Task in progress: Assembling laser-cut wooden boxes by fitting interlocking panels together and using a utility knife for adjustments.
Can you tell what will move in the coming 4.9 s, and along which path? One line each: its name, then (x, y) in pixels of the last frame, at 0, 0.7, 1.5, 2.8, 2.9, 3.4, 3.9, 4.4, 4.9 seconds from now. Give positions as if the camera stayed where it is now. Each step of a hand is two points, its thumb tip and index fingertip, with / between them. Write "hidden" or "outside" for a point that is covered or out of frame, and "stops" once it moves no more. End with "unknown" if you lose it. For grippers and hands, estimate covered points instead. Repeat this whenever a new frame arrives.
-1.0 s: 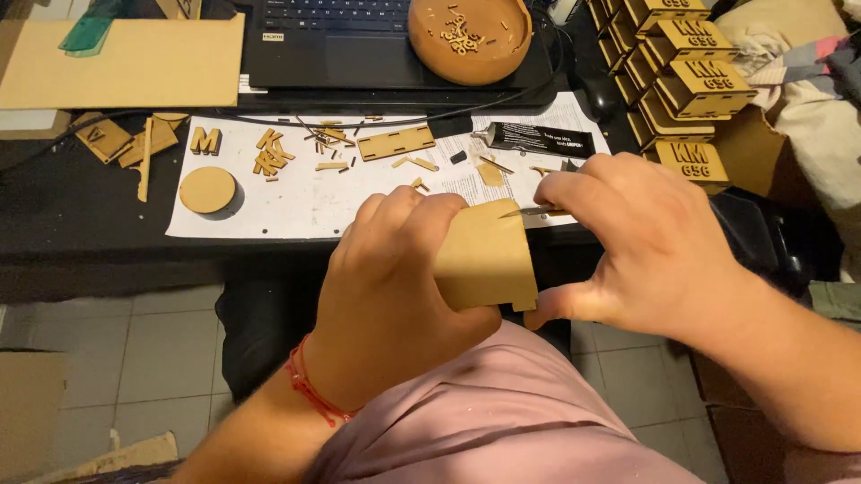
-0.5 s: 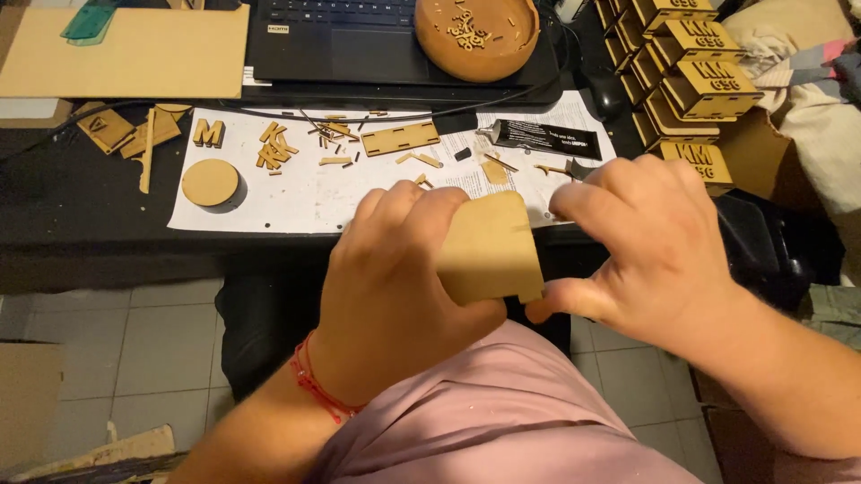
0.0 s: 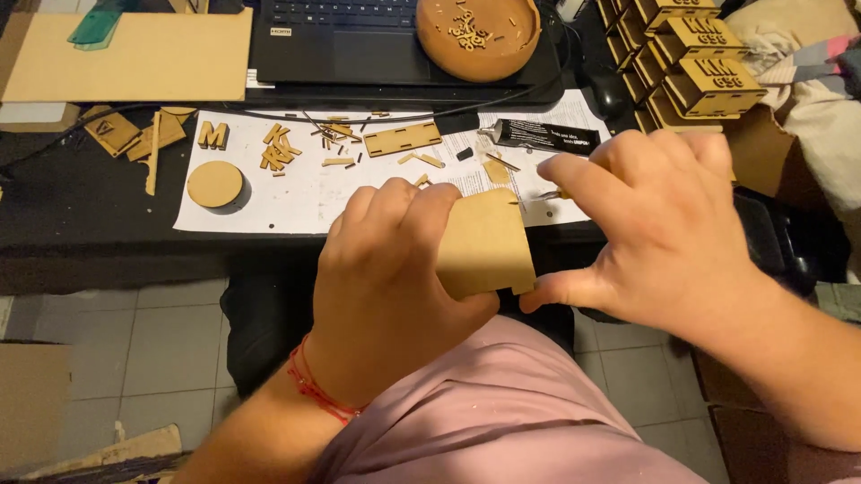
wooden panel engraved with 34 and QR code: (478, 246) (464, 237) (319, 231) (517, 220) (514, 214) (484, 126) (490, 132) (498, 86) (393, 89)
yellow utility knife: (560, 195) (552, 258) (484, 185) stops
slotted rectangular wooden strip: (402, 138) (402, 138) (402, 138) (399, 128) (398, 129) (376, 141) (388, 142) (366, 104) (320, 114)
left hand: (473, 275)/(447, 213) (464, 271)/(433, 212) (320, 232)/(307, 214) (376, 153)/(367, 130) (372, 153)/(365, 132) (353, 165)/(343, 145) (352, 163)/(358, 155) (333, 130)/(338, 111) (297, 162)/(303, 137)
right hand: (525, 321)/(555, 169) (509, 290)/(560, 245) (423, 261)/(398, 213) (554, 215)/(545, 210) (554, 208)/(544, 204) (512, 125)/(518, 122) (520, 131)/(518, 125) (525, 98)/(524, 102) (419, 107)/(413, 109)

